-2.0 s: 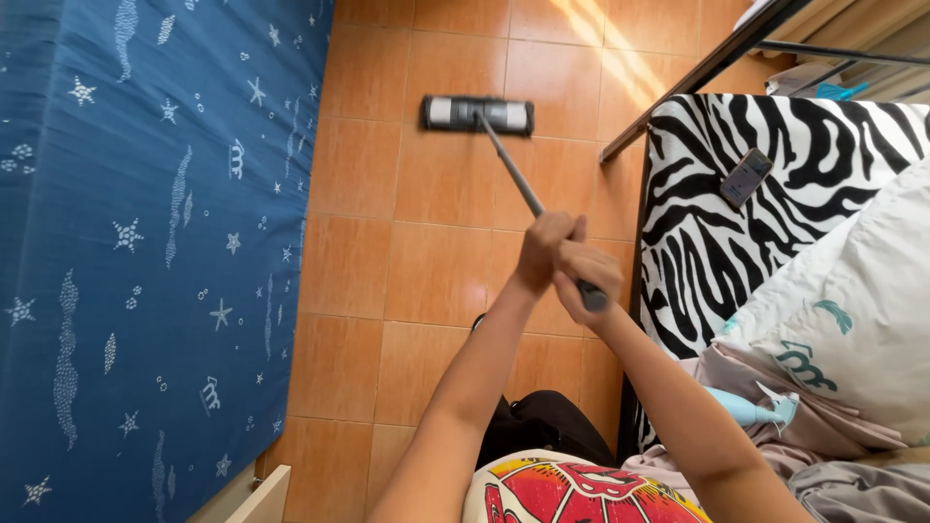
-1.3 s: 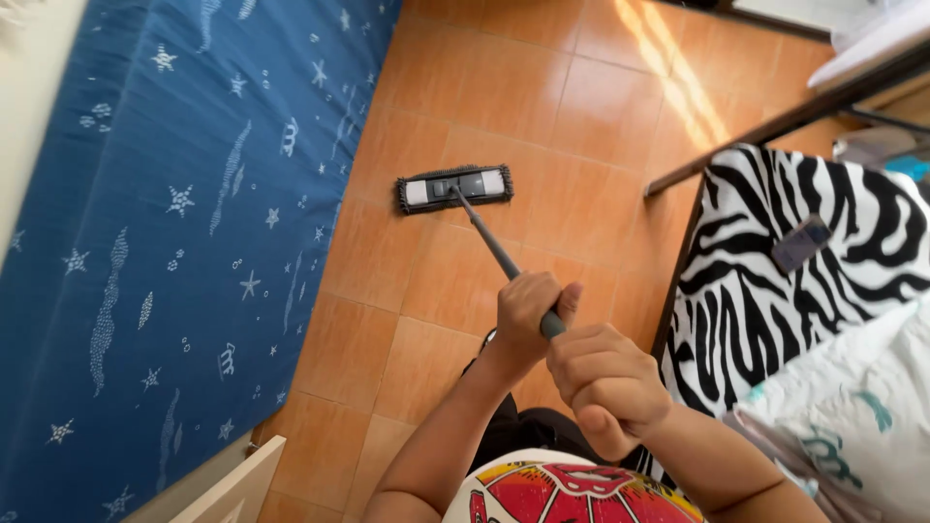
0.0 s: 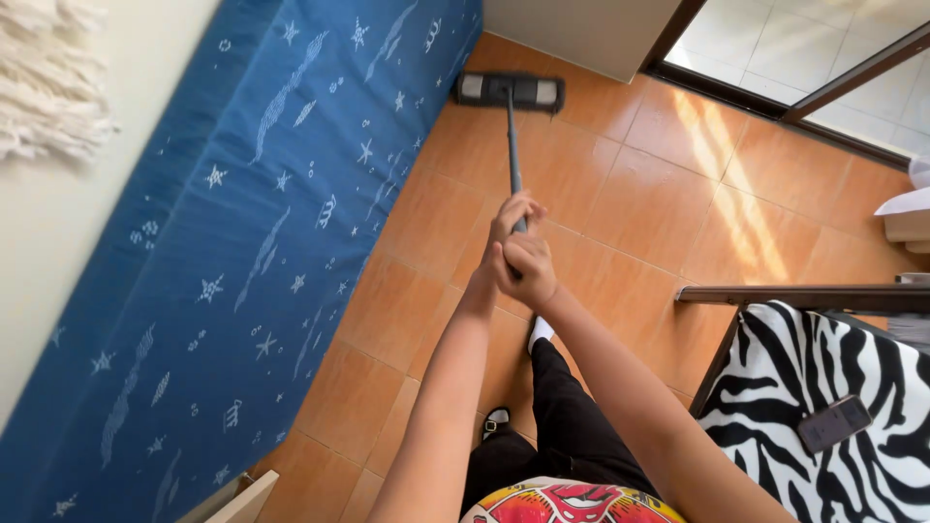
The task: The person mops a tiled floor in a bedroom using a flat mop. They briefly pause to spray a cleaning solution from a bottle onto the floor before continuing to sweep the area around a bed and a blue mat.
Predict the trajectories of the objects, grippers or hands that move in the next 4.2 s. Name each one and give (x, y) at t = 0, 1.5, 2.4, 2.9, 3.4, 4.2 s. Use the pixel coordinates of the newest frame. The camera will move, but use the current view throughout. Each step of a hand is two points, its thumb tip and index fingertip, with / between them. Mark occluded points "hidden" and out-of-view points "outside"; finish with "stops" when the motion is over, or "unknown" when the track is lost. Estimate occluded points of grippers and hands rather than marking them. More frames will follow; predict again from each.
flat mop with grey handle: (510, 93) (615, 21) (691, 62) (758, 48) (807, 45) outside
left hand: (534, 218)/(527, 215) (590, 176)/(566, 180) (647, 229)/(618, 226) (666, 198)/(638, 189) (698, 195)/(669, 176) (876, 92)/(848, 69)
right hand: (494, 244)/(515, 266) (525, 143)/(536, 180) (608, 194)/(606, 222) (626, 147)/(622, 182) (679, 114)/(676, 139) outside

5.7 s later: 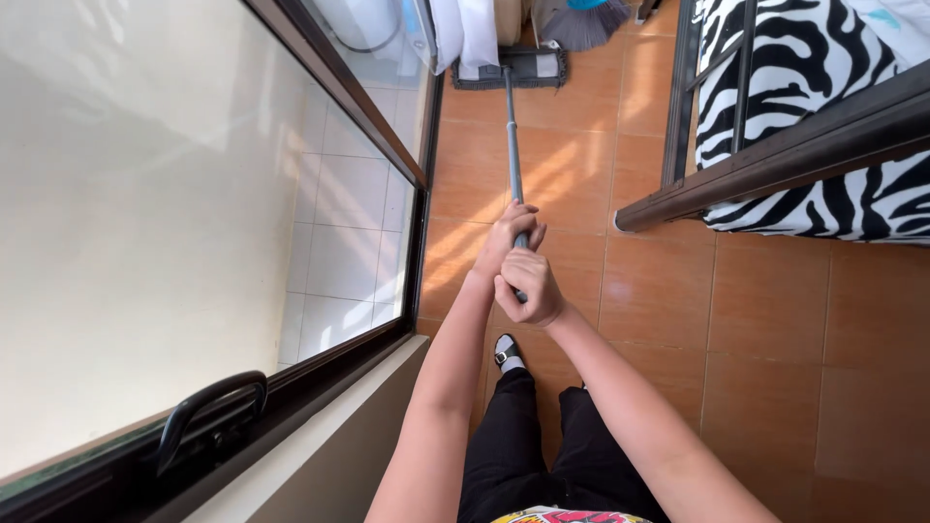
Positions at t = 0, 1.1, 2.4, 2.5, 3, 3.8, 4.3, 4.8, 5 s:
flat mop with grey handle: (507, 70) (618, 143) (675, 206) (675, 232) outside outside outside outside outside
left hand: (543, 223)/(531, 229) (640, 334)/(626, 326) (639, 351)/(626, 352) (641, 381)/(627, 381) outside (789, 520)/(777, 513) outside (864, 395)/(848, 382) (919, 486)/(900, 455)
right hand: (500, 277)/(515, 286) (614, 375)/(619, 389) (619, 428)/(627, 442) (619, 449)/(624, 462) outside outside outside (890, 412)/(877, 433) outside

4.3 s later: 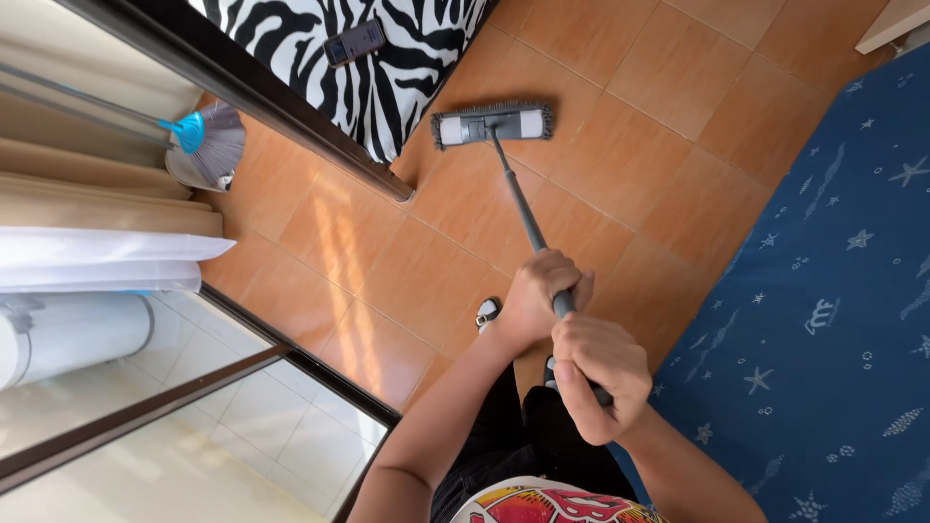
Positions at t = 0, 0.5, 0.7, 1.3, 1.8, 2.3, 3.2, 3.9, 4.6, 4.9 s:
flat mop with grey handle: (491, 128) (481, 18) (490, 36) (559, 12) outside outside outside outside outside outside
left hand: (585, 274)/(563, 292) (525, 166)/(509, 173) (561, 203)/(538, 199) (586, 170)/(560, 184) (630, 30)/(606, 22) outside outside outside outside outside
right hand: (556, 348)/(564, 363) (485, 199)/(500, 216) (502, 231)/(514, 252) (529, 202)/(541, 221) outside/(605, 8) outside outside outside outside outside

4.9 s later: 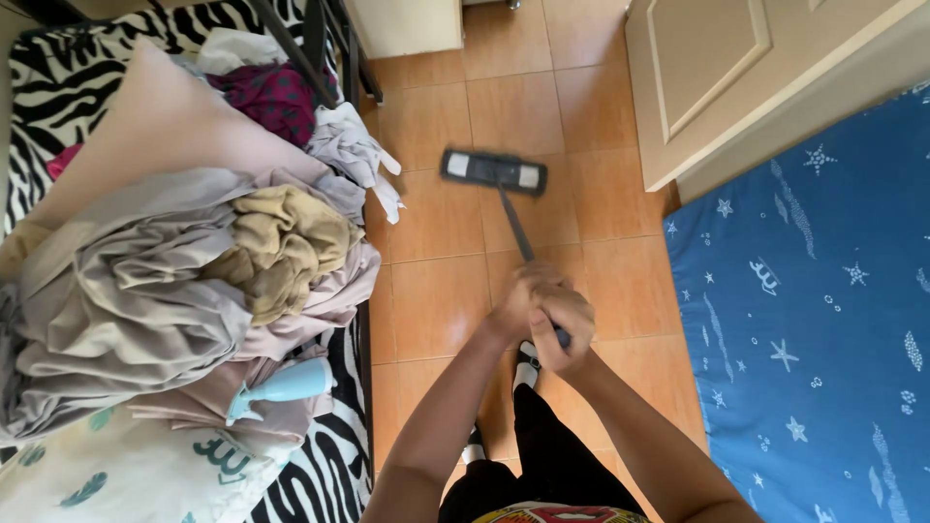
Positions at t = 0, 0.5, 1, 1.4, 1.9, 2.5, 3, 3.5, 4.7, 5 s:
flat mop with grey handle: (496, 171) (530, 105) (538, 61) (569, 75) (548, 57) outside outside outside (649, 136) (614, 117)
left hand: (571, 302)/(559, 296) (591, 242)/(577, 254) (589, 233)/(576, 238) (654, 195)/(634, 212) (607, 160)/(594, 168) (557, 56)/(560, 54) (586, 31)/(569, 48) (589, 48)/(581, 61) (767, 220)/(744, 241) (709, 211)/(691, 228)
right hand: (533, 307)/(538, 320) (563, 267)/(573, 279) (567, 248)/(578, 256) (658, 206)/(669, 229) (589, 156)/(599, 177) (540, 42)/(550, 51) (555, 9)/(557, 13) (569, 44)/(577, 48) (807, 244)/(820, 262) (723, 227)/(736, 244)

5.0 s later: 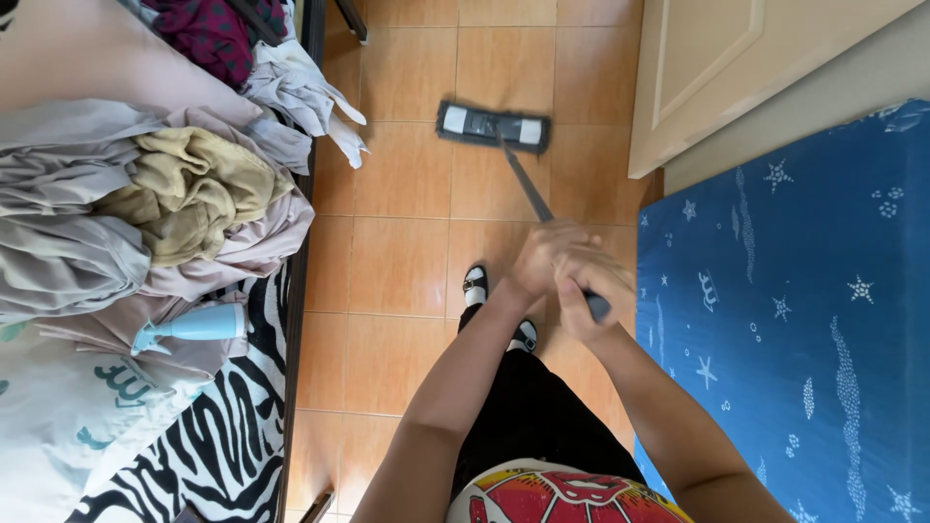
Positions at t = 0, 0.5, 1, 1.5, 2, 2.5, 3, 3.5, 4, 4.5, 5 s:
flat mop with grey handle: (494, 128) (491, 157) (487, 188) (508, 457) (540, 390) (585, 477) outside outside outside outside outside
left hand: (597, 241)/(575, 256) (587, 294)/(575, 307) (555, 320)/(542, 324) outside outside/(537, 518) outside outside outside outside outside outside
right hand: (563, 273)/(580, 291) (556, 331)/(562, 341) (525, 356)/(530, 364) outside outside outside outside outside outside outside outside

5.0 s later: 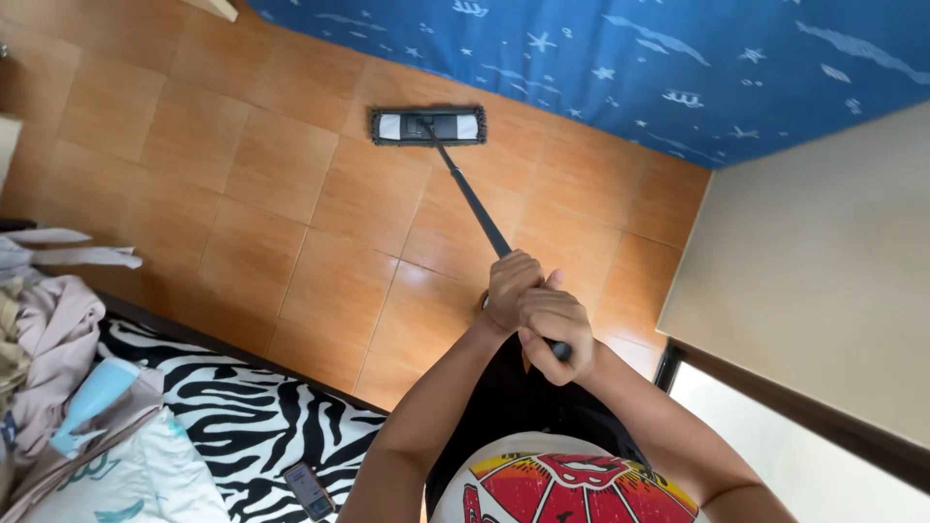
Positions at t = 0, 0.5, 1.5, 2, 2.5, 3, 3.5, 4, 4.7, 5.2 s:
flat mop with grey handle: (429, 126) (635, 267) outside outside (878, 519) outside outside outside (867, 509) (854, 499)
left hand: (564, 269)/(533, 292) (721, 424)/(669, 426) outside outside outside outside outside outside outside outside
right hand: (531, 331)/(542, 340) (693, 496)/(698, 513) outside outside outside outside outside outside outside/(928, 509) outside

